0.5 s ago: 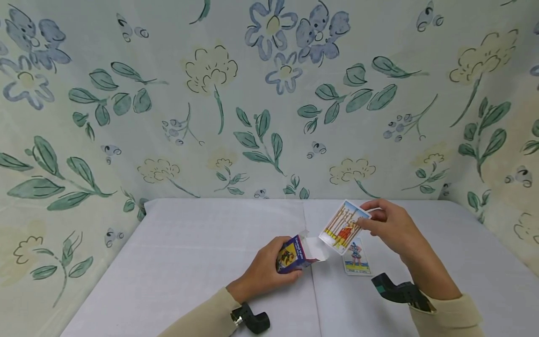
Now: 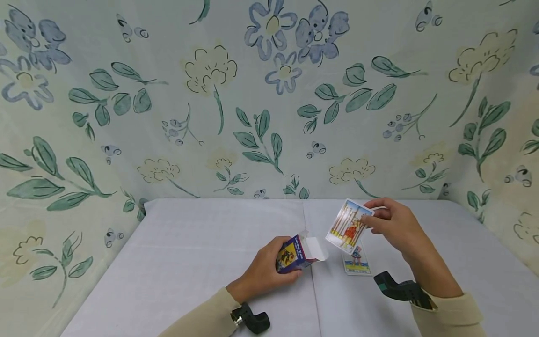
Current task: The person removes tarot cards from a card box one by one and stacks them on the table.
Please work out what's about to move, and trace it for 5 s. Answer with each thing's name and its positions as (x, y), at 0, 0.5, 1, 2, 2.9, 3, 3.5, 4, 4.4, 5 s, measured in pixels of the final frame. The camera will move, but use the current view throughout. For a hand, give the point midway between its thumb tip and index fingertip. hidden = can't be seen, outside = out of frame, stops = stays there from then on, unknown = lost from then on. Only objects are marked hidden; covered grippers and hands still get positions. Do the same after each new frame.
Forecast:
purple tarot card box: (293, 255) (293, 255) (292, 254) (292, 255) (293, 255) (293, 255) (291, 252) (290, 249) (288, 242) (285, 241)
tarot card with wands and a red-clothed figure: (349, 227) (357, 232) (359, 240) (357, 251) (356, 253) stops
right hand: (369, 211) (372, 215) (373, 225) (368, 239) (369, 244) (369, 244) (368, 246) (368, 243) stops

